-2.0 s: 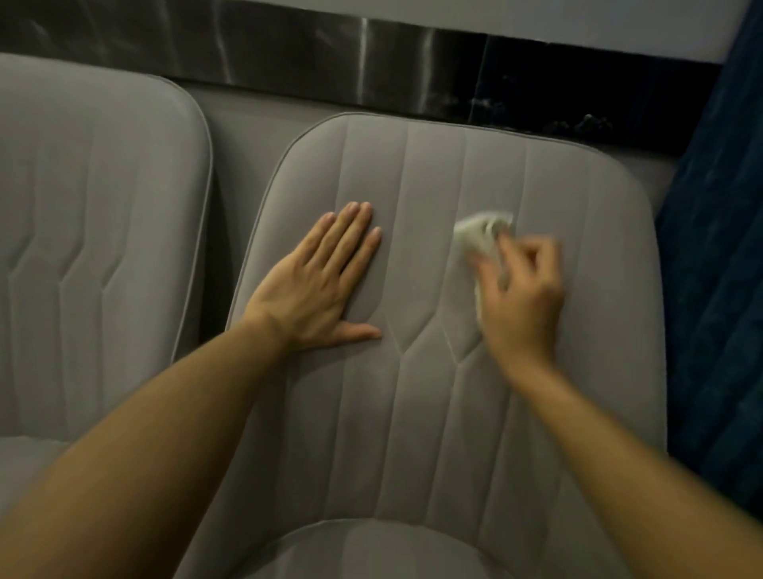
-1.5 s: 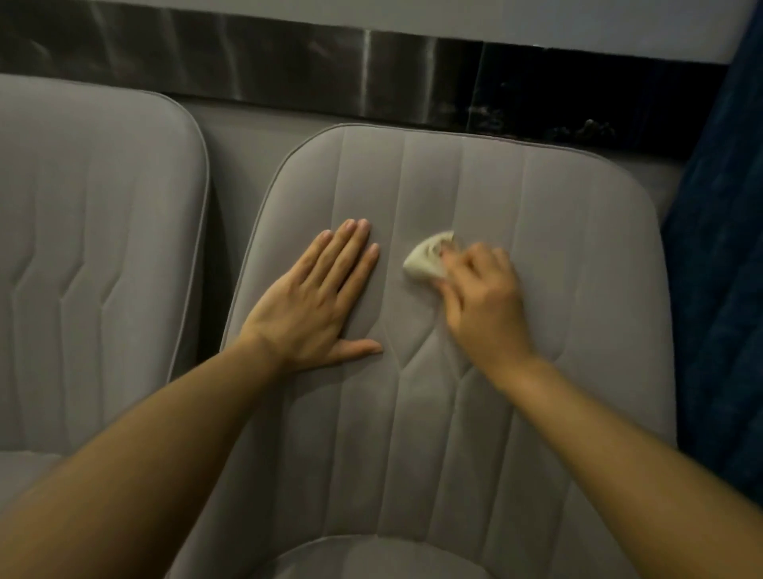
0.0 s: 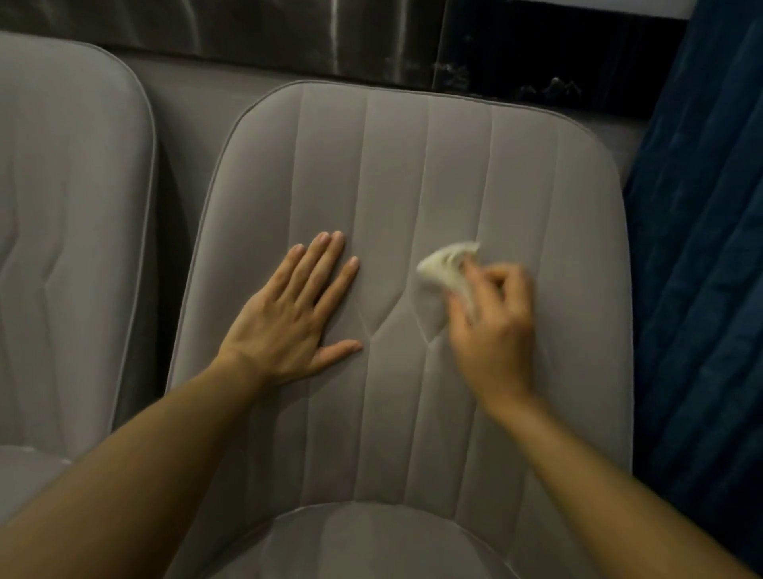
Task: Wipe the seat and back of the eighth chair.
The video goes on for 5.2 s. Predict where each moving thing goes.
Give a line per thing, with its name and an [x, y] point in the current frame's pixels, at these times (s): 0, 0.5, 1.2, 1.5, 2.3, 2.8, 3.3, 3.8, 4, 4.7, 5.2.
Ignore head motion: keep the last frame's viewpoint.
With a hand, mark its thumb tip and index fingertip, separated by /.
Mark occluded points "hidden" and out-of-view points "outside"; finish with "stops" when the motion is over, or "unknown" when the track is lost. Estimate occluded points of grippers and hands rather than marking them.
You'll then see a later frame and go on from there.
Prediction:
white folded rag: [448, 267] [425, 345] [399, 398] [414, 352] [378, 474] [434, 411] [509, 255] [523, 158] [489, 206] [510, 261] [523, 281]
left hand: [363, 330]/[349, 248] [353, 401]/[344, 312] [352, 412]/[342, 321] [354, 419]/[347, 325] [353, 422]/[347, 323] [374, 427]/[367, 325] [423, 357]/[411, 225] [434, 344]/[418, 213] [432, 346]/[420, 213] [433, 348]/[424, 214] [437, 354]/[429, 216]
right hand: [457, 285]/[469, 253] [431, 360]/[435, 343] [412, 416]/[413, 386] [425, 379]/[429, 355] [392, 489]/[388, 458] [443, 434]/[453, 404] [509, 280]/[523, 256] [528, 179]/[539, 157] [498, 229]/[508, 205] [524, 275]/[529, 247] [532, 305]/[539, 278]

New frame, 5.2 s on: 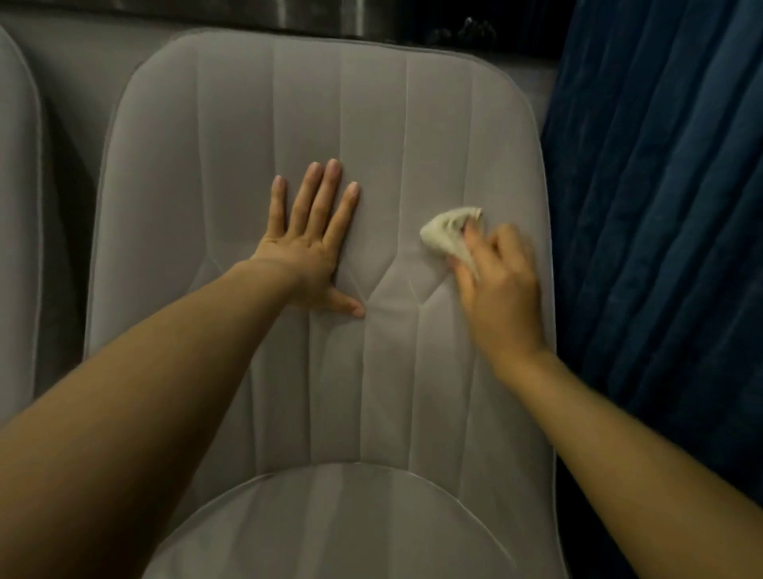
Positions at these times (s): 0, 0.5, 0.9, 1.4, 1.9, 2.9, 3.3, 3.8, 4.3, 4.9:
white folded rag: [451, 233] [485, 201] [449, 283] [428, 330] [429, 323] [442, 280] [388, 418] [408, 442] [461, 417] [521, 419]
left hand: [373, 312]/[347, 171] [373, 328]/[343, 198] [370, 360]/[338, 237] [363, 376]/[337, 251] [360, 378]/[337, 262] [357, 381]/[333, 275] [353, 400]/[337, 294] [350, 420]/[345, 303] [379, 460]/[367, 341] [386, 473]/[369, 351]
right hand: [460, 255]/[466, 228] [490, 220]/[502, 197] [458, 295]/[468, 265] [443, 345]/[447, 320] [448, 340]/[452, 311] [453, 308]/[460, 271] [404, 434]/[403, 404] [425, 454]/[425, 427] [480, 435]/[480, 405] [510, 438]/[533, 410]

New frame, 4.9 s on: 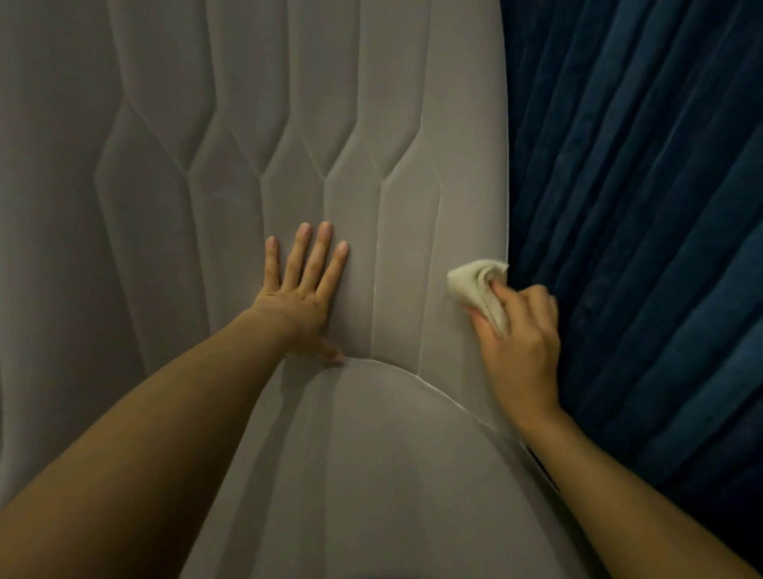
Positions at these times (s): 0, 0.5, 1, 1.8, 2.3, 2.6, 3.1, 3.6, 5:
white folded rag: [478, 288] [502, 156] [477, 23] [424, 85] [439, 4] [429, 36] outside outside outside
left hand: [352, 356]/[331, 235] [414, 194]/[404, 32] [414, 177]/[395, 18] [418, 176]/[386, 14] [415, 179]/[386, 13] [360, 164]/outside [360, 164]/outside [361, 167]/outside [250, 52]/outside
right hand: [468, 305]/[488, 279] [487, 167]/[506, 156] [469, 51]/[488, 29] [431, 99]/[442, 64] [439, 20]/outside [429, 45]/[441, 23] outside [409, 9]/outside outside

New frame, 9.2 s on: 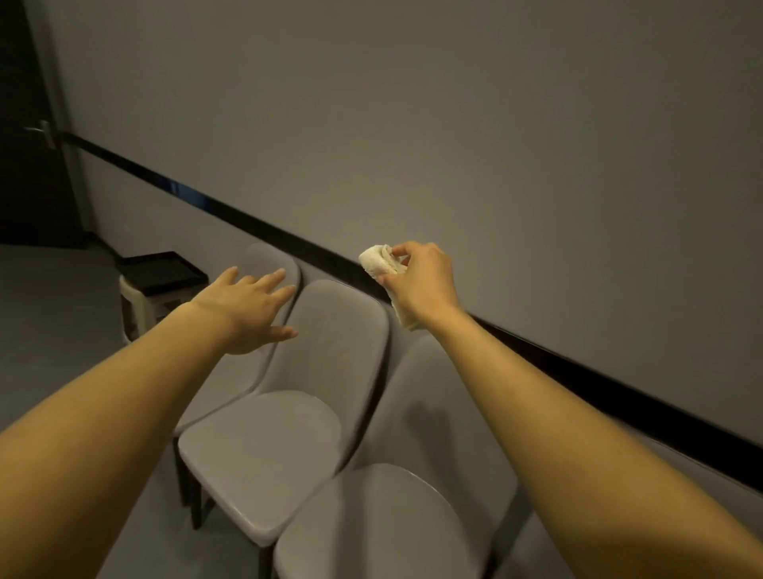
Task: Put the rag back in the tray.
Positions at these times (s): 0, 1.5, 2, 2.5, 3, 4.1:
white folded rag: [381, 266] [77, 158] [112, 176] [139, 209] [155, 257] [173, 278]
left hand: [297, 327]/[297, 277] [30, 159]/[41, 141] [79, 172]/[91, 160] [122, 196]/[135, 190] [144, 249]/[158, 245] [161, 272]/[172, 267]
right hand: [378, 273]/[389, 249] [69, 156]/[83, 150] [107, 173]/[120, 170] [138, 205]/[150, 204] [158, 253]/[171, 254] [171, 276]/[184, 275]

